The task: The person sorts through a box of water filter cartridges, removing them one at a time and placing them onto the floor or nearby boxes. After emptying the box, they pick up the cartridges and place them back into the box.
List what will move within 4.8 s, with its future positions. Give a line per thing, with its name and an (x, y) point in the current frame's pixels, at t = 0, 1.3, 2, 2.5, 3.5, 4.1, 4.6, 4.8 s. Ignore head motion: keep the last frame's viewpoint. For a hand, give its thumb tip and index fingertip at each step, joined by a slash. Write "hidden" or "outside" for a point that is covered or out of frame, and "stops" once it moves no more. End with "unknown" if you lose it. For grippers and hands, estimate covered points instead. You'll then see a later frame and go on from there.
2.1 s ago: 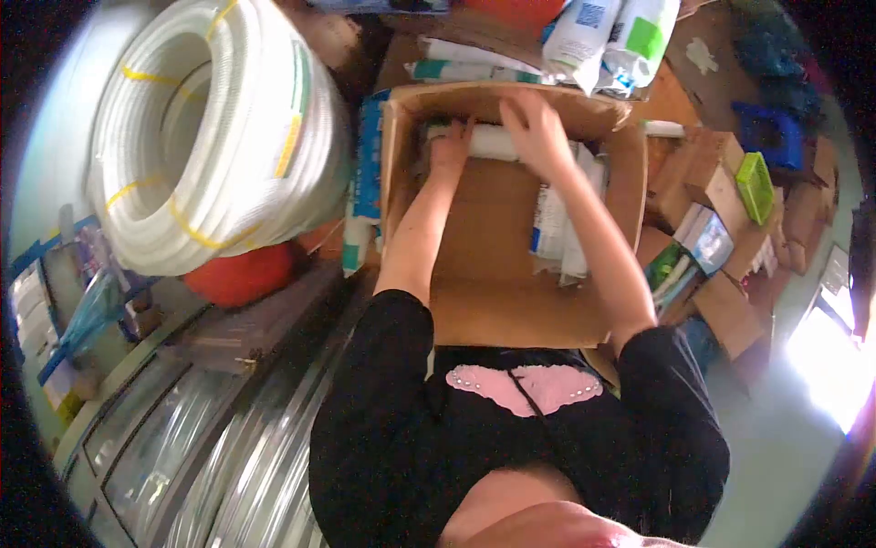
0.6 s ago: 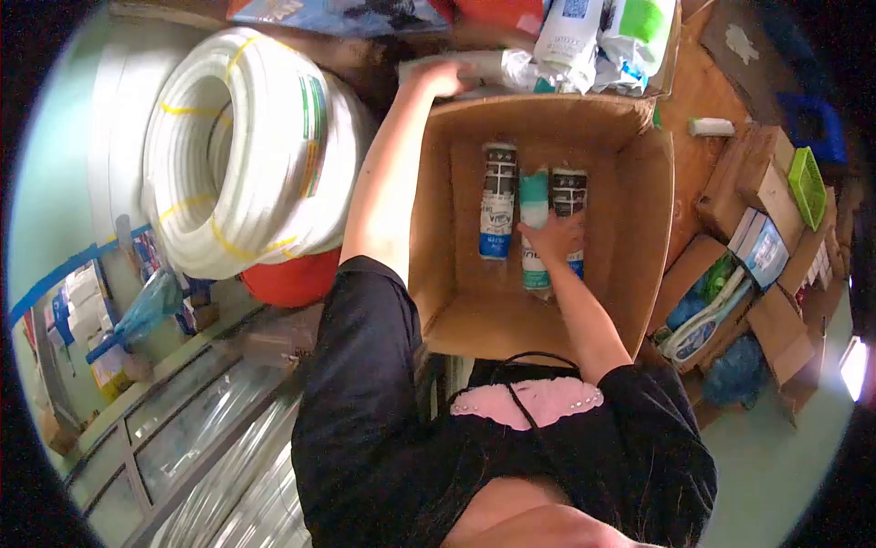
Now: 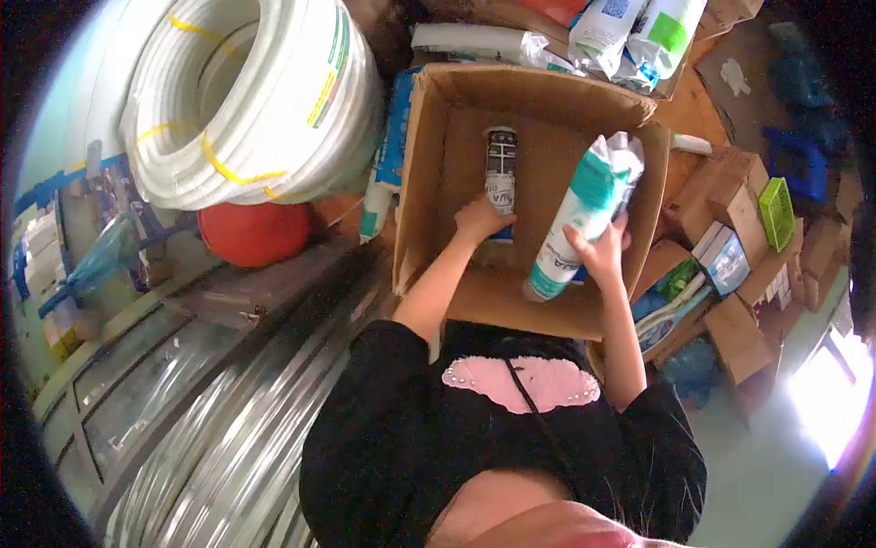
open cardboard box: (527, 203) (600, 369) (578, 417) (582, 441) (564, 439) (574, 437) stops
pair of teal and black-blue filter cartridges: (583, 219) (614, 462) (589, 477) (587, 497) (518, 499) (563, 466) (564, 332) (519, 242)
black, white and blue filter cartridge: (501, 182) (560, 318) (548, 323) (533, 290) stops
left hand: (513, 220)/(489, 201) (542, 352)/(535, 336) (538, 326)/(538, 324) (560, 397)/(565, 372) (591, 432)/(590, 425) (573, 418)/(577, 400) (401, 379)/(402, 367) (389, 406)/(390, 402)
right hand: (567, 231)/(586, 208) (592, 458)/(623, 456) (577, 473)/(590, 483) (580, 489)/(589, 504) (522, 497)/(519, 504) (565, 476)/(569, 470) (559, 354)/(565, 330) (499, 240)/(521, 224)

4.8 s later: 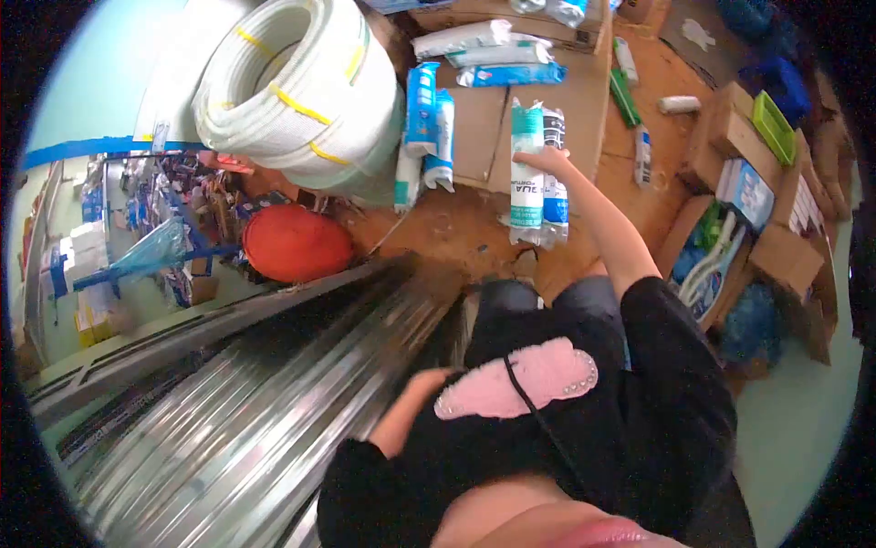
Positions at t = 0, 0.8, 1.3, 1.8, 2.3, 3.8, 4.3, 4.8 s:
pair of teal and black-blue filter cartridges: (538, 173) (503, 129) stops
black, white and blue filter cartridge: (572, 241) (558, 240) (551, 239) (623, 242) (564, 133) hidden hidden hidden
white and blue filter cartridge with black label: (643, 155) (643, 155) (631, 190) (661, 184) (577, 137) hidden hidden hidden
green wrapped filter cartridge: (624, 99) (624, 99) (624, 99) (624, 99) (624, 99) (623, 99) (639, 71) (650, 88)
white filter cartridge with green ends: (679, 104) (679, 104) (679, 104) (679, 104) (679, 104) (675, 109) (662, 91) (655, 103)
white and green filter cartridge with QR code: (626, 60) (626, 60) (626, 60) (626, 60) (626, 60) (626, 60) (638, 64) (649, 68)
left hand: (445, 374)/(447, 374) (529, 258)/(519, 259) (553, 266)/(545, 265) (611, 270)/(606, 257) (565, 146)/(546, 151) (628, 113)/(615, 109) (643, 84)/(633, 81) (648, 94)/(640, 98)
right hand: (513, 160)/(533, 154) (643, 164)/(650, 163) (621, 198)/(622, 202) (649, 206)/(660, 207) (582, 175)/(593, 165) (673, 112)/(682, 125) (658, 98)/(663, 104) (649, 108)/(649, 111)

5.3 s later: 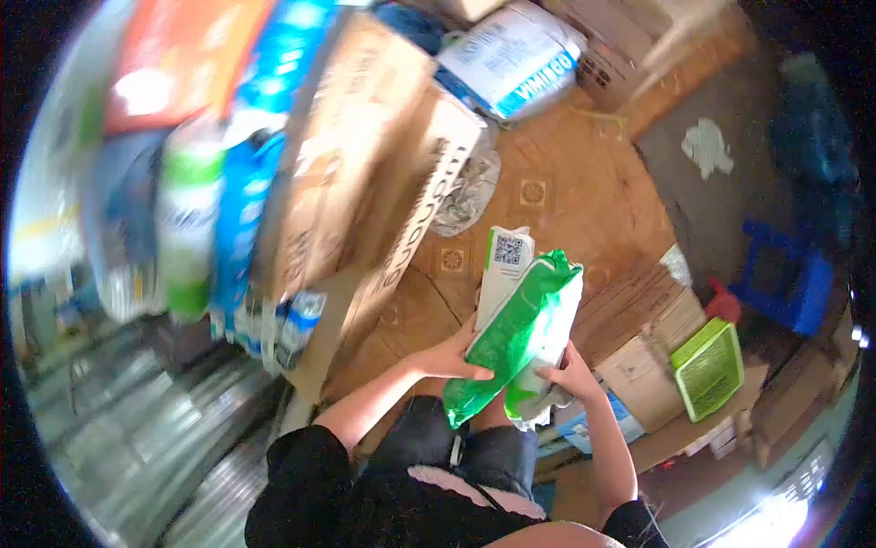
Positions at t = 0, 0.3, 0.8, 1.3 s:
green wrapped filter cartridge: (511, 336) (381, 433) (272, 388) (227, 304)
white filter cartridge with green ends: (550, 342) (446, 425) (281, 357) (250, 266)
white and green filter cartridge with QR code: (502, 278) (327, 400) (237, 379) (211, 291)
left hand: (491, 373)/(490, 306) (378, 494)/(373, 425) (279, 408)/(283, 388) (228, 310)/(242, 303)
right hand: (536, 367)/(546, 329) (433, 458)/(432, 395) (275, 384)/(282, 344) (240, 287)/(254, 255)

